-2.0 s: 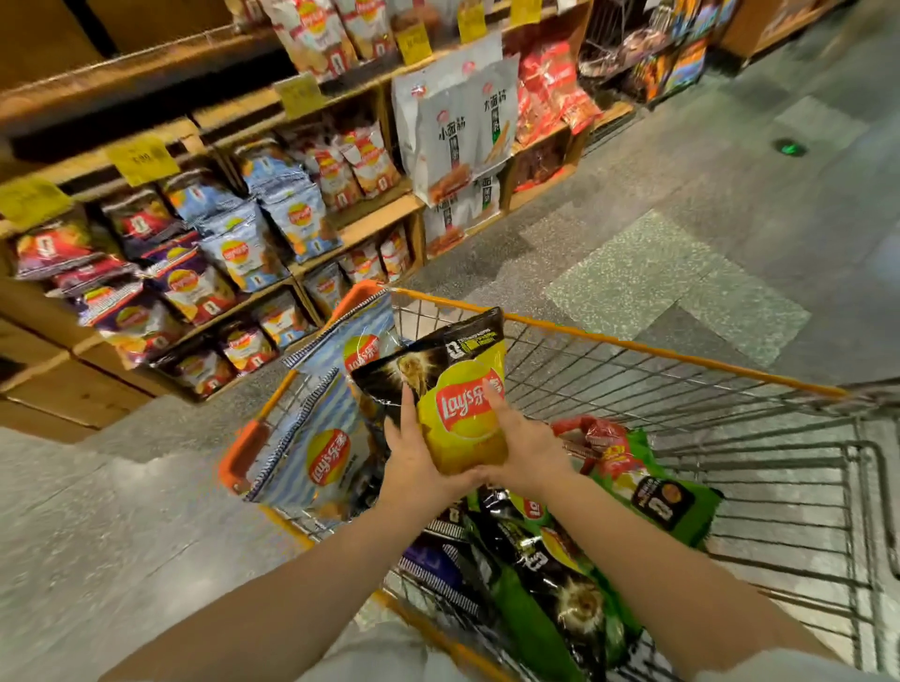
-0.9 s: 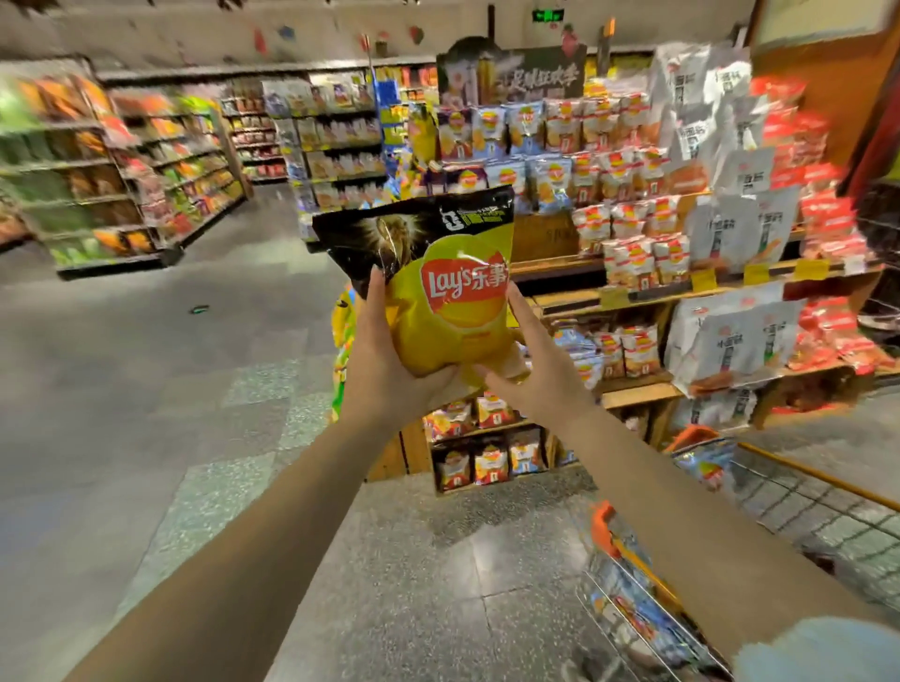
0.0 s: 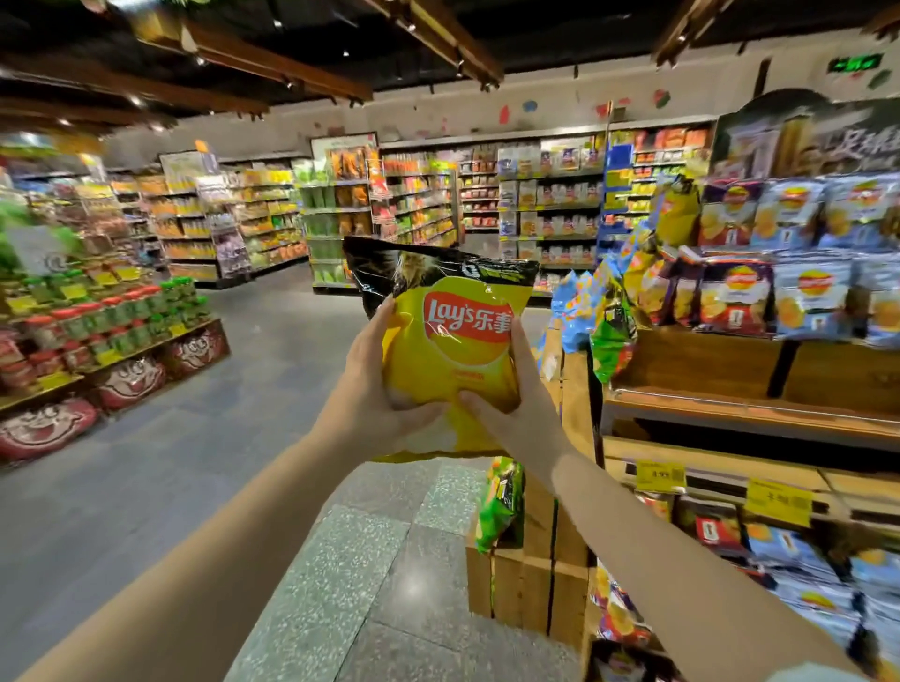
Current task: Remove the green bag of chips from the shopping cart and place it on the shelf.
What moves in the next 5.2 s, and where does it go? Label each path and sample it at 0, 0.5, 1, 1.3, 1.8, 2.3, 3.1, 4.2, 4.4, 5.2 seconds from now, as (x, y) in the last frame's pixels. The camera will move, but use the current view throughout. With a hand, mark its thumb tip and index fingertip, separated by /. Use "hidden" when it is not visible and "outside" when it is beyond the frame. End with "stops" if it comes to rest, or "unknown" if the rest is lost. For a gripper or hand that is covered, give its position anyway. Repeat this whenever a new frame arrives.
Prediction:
yellow Lay's chip bag: (447, 352) (373, 325) (418, 316) (452, 293) (501, 292) (559, 304) (606, 345) (593, 389) (593, 389) (601, 397)
left hand: (444, 402)/(397, 299) (339, 327)/(307, 268) (374, 298)/(364, 263) (413, 277)/(401, 242) (454, 270)/(450, 239) (500, 268)/(508, 244) (559, 292)/(574, 270) (562, 328)/(580, 313) (564, 329)/(580, 311) (567, 333)/(588, 335)
right hand: (460, 391)/(515, 314) (349, 336)/(380, 289) (385, 311)/(409, 274) (424, 290)/(441, 260) (467, 283)/(481, 261) (507, 281)/(528, 265) (556, 296)/(577, 284) (562, 335)/(579, 322) (564, 336)/(581, 325) (562, 335)/(581, 339)

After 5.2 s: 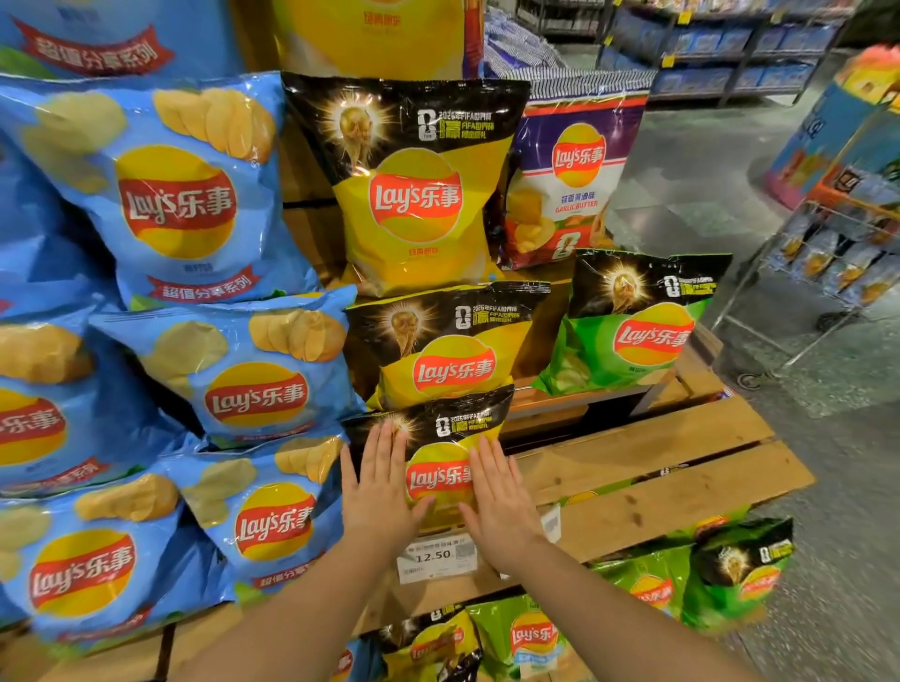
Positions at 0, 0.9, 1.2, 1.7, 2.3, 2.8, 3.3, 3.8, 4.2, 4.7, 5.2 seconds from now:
yellow Lay's chip bag: (436, 457) (399, 456) (399, 456) (399, 456) hidden hidden hidden hidden hidden hidden hidden
left hand: (434, 492)/(394, 448) (600, 467)/(567, 397) (809, 479)/(783, 388) outside outside outside outside outside outside outside outside
right hand: (455, 503)/(475, 442) (601, 471)/(615, 423) (807, 479)/(834, 429) outside outside outside outside outside outside outside outside

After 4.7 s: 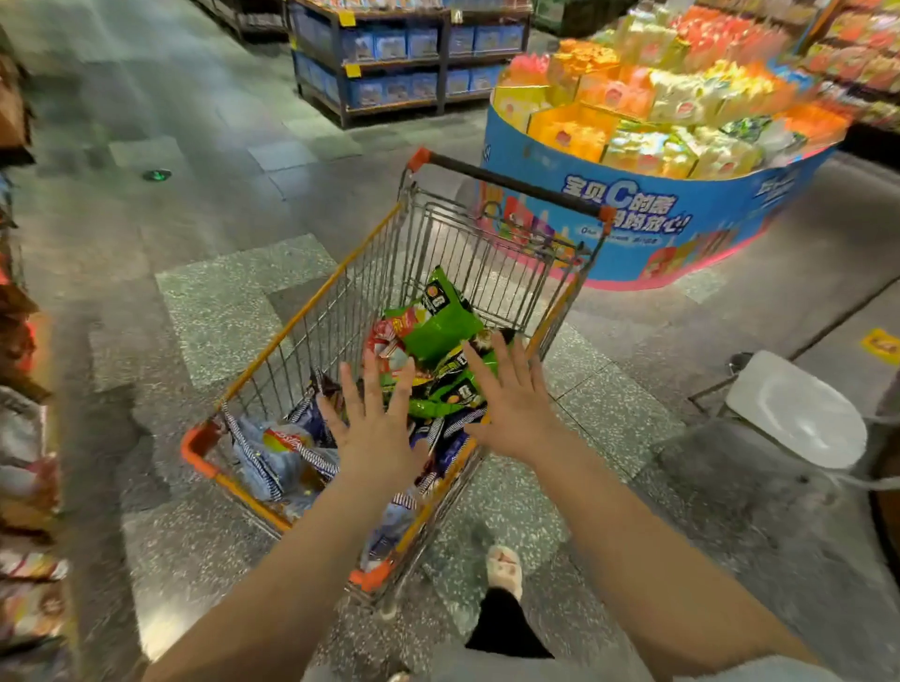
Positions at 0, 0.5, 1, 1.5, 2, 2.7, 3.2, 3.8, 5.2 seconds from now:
green Lay's chip bag: (447, 391) (447, 391) (447, 391) (421, 367) (431, 356) (440, 333) (441, 373) (452, 385) (420, 313)
left hand: (433, 431)/(406, 353) (421, 362)/(383, 296) (428, 364)/(389, 307) (428, 373)/(387, 320) (414, 384)/(370, 317) (398, 399)/(364, 300) (433, 427)/(409, 334) (464, 429)/(425, 381) (405, 392)/(367, 301)
right hand: (464, 423)/(464, 338) (450, 376)/(420, 312) (471, 388)/(432, 348) (473, 389)/(437, 361) (468, 345)/(432, 328) (469, 319)/(416, 311) (450, 360)/(433, 372) (467, 370)/(424, 367) (453, 280)/(415, 262)

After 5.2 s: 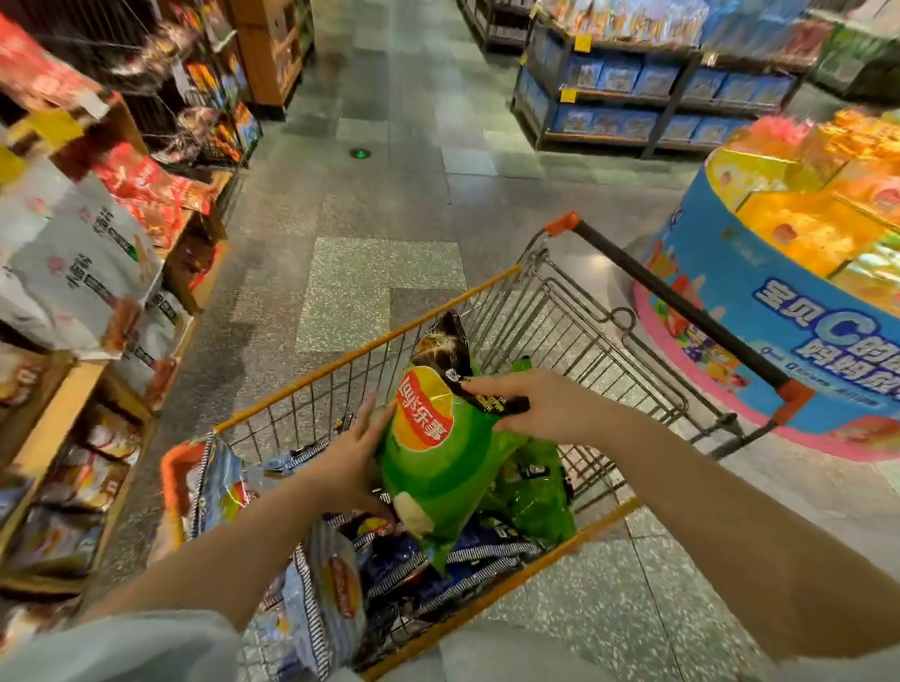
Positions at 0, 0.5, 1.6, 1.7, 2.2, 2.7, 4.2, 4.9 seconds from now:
green Lay's chip bag: (439, 443) (394, 420) (228, 376) (196, 382) outside outside hidden hidden
left hand: (393, 514)/(392, 395) (376, 490)/(345, 372) (275, 473)/(171, 389) (246, 481)/(133, 392) (65, 637)/outside unknown
right hand: (493, 427)/(457, 380) (449, 361)/(412, 313) (244, 390)/(283, 299) (204, 407)/(253, 297) outside outside unknown

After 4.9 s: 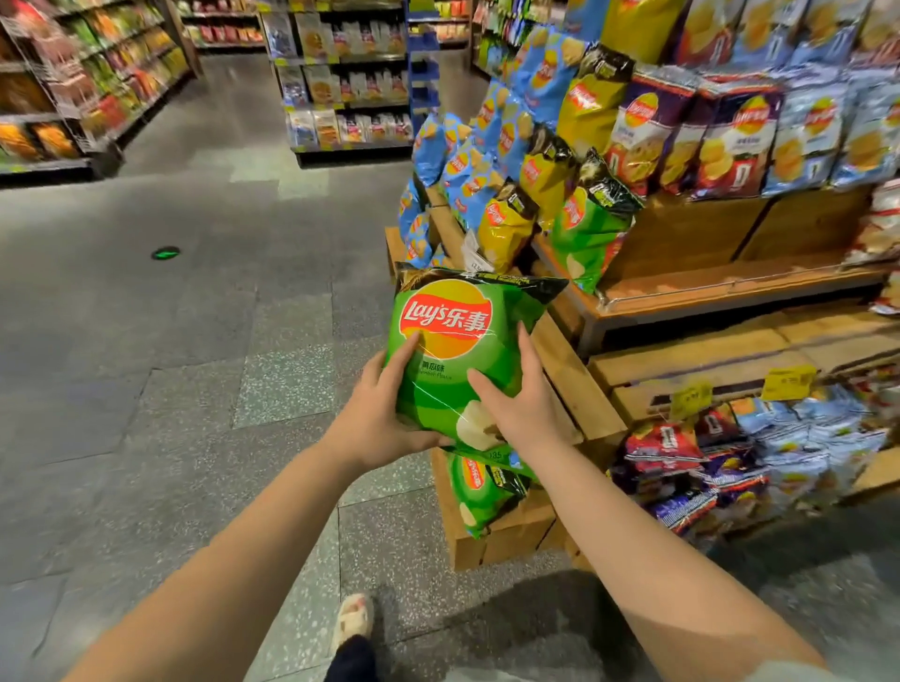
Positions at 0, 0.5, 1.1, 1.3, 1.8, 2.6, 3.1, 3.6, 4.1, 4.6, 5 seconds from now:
green Lay's chip bag: (467, 363) (439, 288) (527, 273) (542, 281) (545, 304) (539, 303) (549, 307) (538, 302) (538, 302) (538, 302) hidden
left hand: (452, 442)/(414, 330) (393, 290)/(381, 233) (494, 235)/(496, 219) (508, 246)/(512, 228) (508, 269)/(518, 250) (493, 289)/(527, 255) (509, 280)/(542, 261) (501, 272)/(535, 253) (515, 319)/(560, 305) (511, 461)/(578, 471) (606, 586)/(704, 607)
right hand: (470, 369)/(518, 319) (412, 278)/(463, 247) (501, 254)/(547, 232) (515, 266)/(554, 265) (512, 281)/(548, 284) (503, 282)/(532, 266) (509, 291)/(548, 275) (508, 268)/(543, 269) (512, 328)/(550, 341) (528, 449)/(573, 479) (632, 568)/(694, 621)

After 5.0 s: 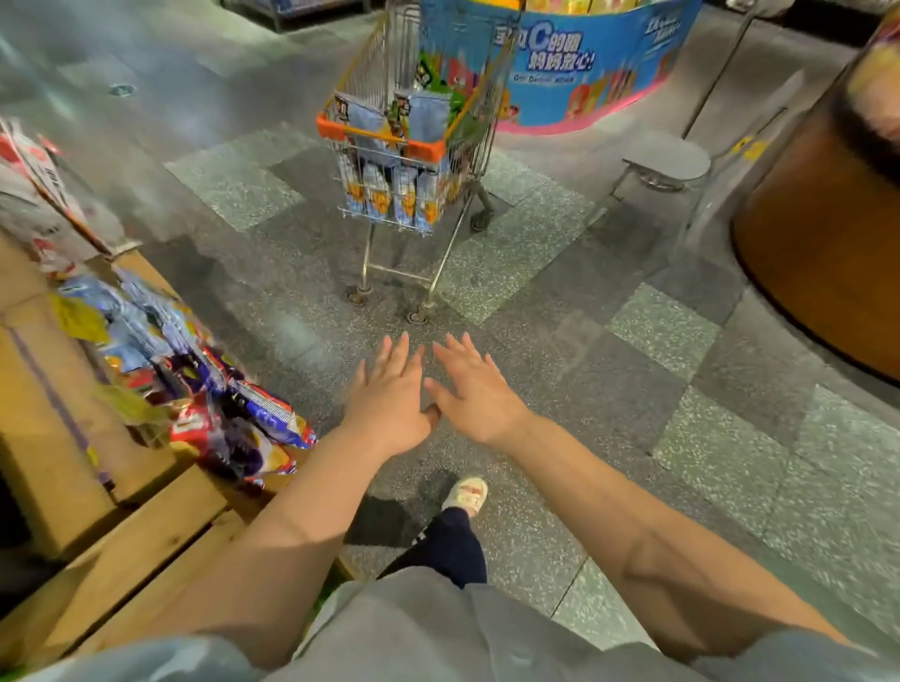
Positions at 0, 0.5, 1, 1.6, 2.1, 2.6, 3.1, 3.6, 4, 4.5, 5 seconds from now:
green Lay's chip bag: hidden hidden (426, 119) (426, 119) (426, 119) (426, 119) (426, 119) (426, 119) (426, 119) (420, 120) (419, 73)
left hand: (437, 398)/(417, 335) (452, 225)/(440, 177) (467, 173)/(459, 137) (475, 80)/(461, 49) (458, 52)/(441, 20) (438, 56)/(413, 23) (451, 78)/(429, 48) (440, 95)/(423, 70) (440, 101)/(420, 78) (444, 97)/(419, 86) (446, 77)/(421, 64)
right hand: (425, 377)/(433, 337) (451, 209)/(455, 186) (468, 157)/(467, 140) (474, 69)/(468, 50) (458, 47)/(451, 32) (438, 54)/(424, 35) (460, 95)/(426, 77) (448, 121)/(413, 108) (447, 139)/(413, 132) (438, 132)/(407, 125) (424, 82)/(399, 67)

